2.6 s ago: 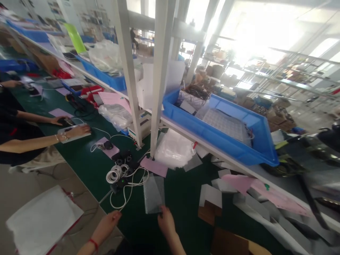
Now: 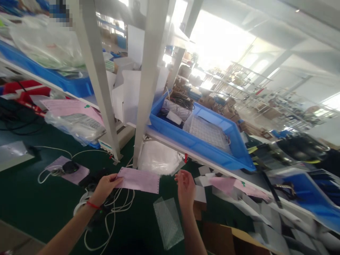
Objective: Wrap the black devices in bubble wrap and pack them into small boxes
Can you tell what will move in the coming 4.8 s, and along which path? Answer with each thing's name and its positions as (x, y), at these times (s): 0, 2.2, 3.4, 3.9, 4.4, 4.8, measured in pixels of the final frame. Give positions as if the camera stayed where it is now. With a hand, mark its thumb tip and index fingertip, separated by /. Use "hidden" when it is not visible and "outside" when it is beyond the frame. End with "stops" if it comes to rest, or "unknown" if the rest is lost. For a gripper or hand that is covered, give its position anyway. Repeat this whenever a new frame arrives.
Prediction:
pink paper sheet: (139, 180) (181, 160) stops
black device with white cable: (94, 221) (94, 221) (135, 241) outside outside outside
left hand: (126, 177)/(125, 178) (79, 219)/(82, 211) outside/(125, 247) outside outside outside
right hand: (180, 173)/(179, 172) (132, 251)/outside (130, 248)/(142, 216) outside outside outside

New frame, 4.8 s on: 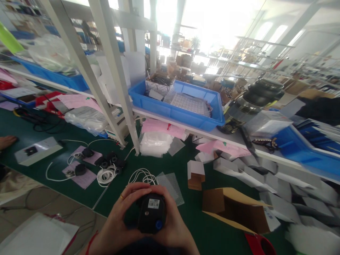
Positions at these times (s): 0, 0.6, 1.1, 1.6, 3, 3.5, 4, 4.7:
black device with white cable: (151, 212) (149, 209) (149, 203) (148, 205) (144, 205) (134, 198) (126, 193) (126, 195)
left hand: (152, 226)/(150, 192) (149, 228)/(146, 190) (140, 216)/(141, 187) (141, 221)/(142, 187) (139, 222)/(141, 187) unknown
right hand: (141, 239)/(148, 193) (137, 237)/(145, 191) (136, 233)/(146, 190) (135, 230)/(143, 188) (134, 220)/(140, 189) unknown

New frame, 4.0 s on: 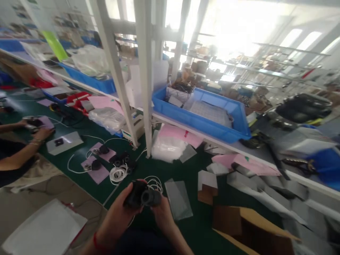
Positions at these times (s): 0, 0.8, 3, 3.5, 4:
black device with white cable: (141, 195) (141, 196) (48, 141) (95, 182) (79, 185)
left hand: (132, 180)/(142, 182) (136, 180)/(142, 180) (34, 140)/(47, 135) (90, 171)/(100, 170) (74, 177)/(83, 174)
right hand: (152, 194)/(150, 205) (151, 192)/(154, 205) (204, 213)/(204, 228) (140, 196)/(140, 177) (129, 173)/(128, 179)

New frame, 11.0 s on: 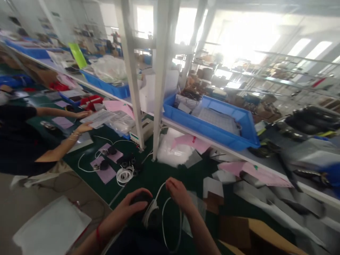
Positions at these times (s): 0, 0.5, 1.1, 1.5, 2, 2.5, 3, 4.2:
clear bubble wrap pouch: (195, 211) (195, 211) (195, 211) (195, 211) (195, 211) (195, 211) (195, 211) (170, 199)
black device with white cable: (147, 210) (149, 204) (147, 198) (148, 195) (155, 210) (158, 208) (198, 239) outside
left hand: (148, 199)/(151, 194) (152, 195)/(152, 191) (146, 184)/(149, 186) (153, 192)/(150, 185) (157, 198)/(156, 197) unknown
right hand: (164, 182)/(168, 192) (166, 184)/(168, 193) (161, 190)/(163, 199) (156, 203)/(154, 208) (160, 197)/(159, 199) (157, 221)/(160, 200) (199, 241)/(194, 236) outside

